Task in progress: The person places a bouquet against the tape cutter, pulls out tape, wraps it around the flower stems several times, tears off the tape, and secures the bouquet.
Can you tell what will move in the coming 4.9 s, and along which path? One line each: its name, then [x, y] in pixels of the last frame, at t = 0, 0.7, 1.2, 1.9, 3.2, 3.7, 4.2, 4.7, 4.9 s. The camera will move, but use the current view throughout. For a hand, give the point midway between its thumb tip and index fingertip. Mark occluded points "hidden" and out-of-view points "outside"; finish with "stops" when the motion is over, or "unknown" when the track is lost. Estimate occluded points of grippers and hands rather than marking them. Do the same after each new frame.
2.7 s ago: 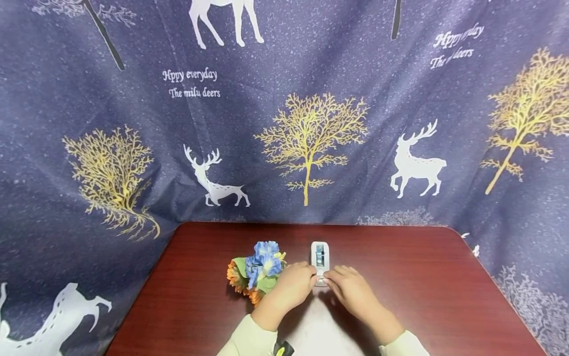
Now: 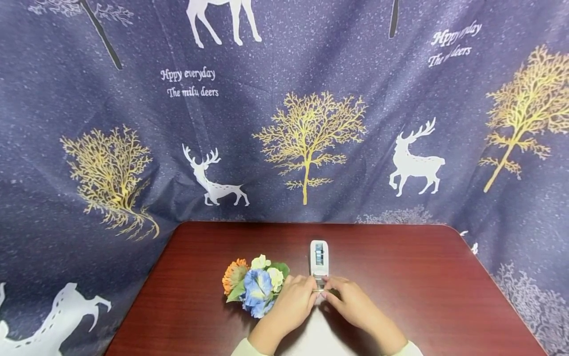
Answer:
artificial flower bouquet: [263, 286] [261, 283] [261, 279] [260, 277] stops
left hand: [317, 294] [316, 290] [315, 288] [318, 285] [318, 283] [317, 282] stops
right hand: [321, 296] [322, 291] [323, 287] [323, 285] [319, 282] stops

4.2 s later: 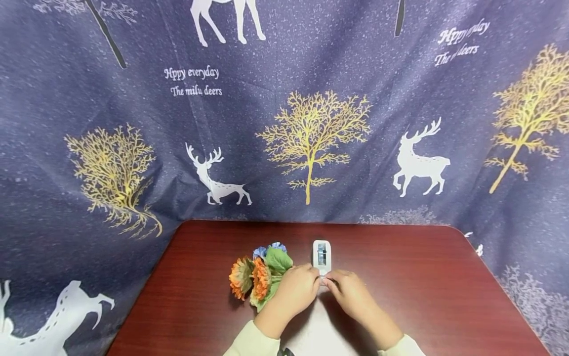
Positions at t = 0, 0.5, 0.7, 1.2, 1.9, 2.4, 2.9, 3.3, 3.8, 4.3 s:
left hand: [316, 281] [316, 282] [316, 281] [319, 276] [317, 278] [318, 279] [318, 281] [318, 282] [319, 285] [318, 293]
right hand: [322, 282] [322, 283] [323, 280] [323, 278] [323, 277] [326, 280] [324, 281] [323, 281] [324, 285] [323, 294]

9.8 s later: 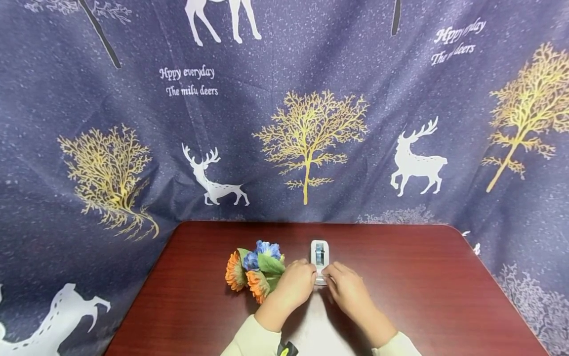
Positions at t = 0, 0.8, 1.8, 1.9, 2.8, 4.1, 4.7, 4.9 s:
artificial flower bouquet: [261, 271] [263, 273] [264, 279] stops
left hand: [314, 278] [316, 280] [318, 288] [318, 289] [318, 293] [317, 289] stops
right hand: [325, 279] [324, 282] [325, 290] [325, 292] [323, 294] [326, 289] stops

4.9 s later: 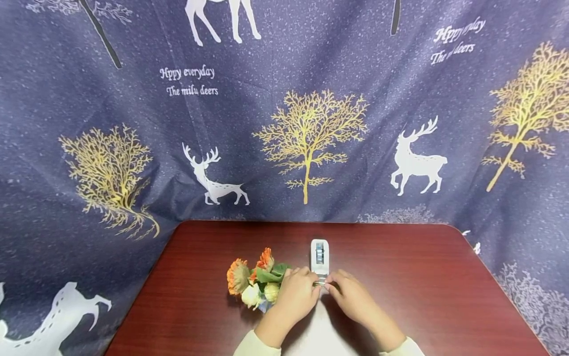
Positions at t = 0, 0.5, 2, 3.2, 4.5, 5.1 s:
right hand: [326, 288] [324, 286] [321, 287] [322, 276] stops

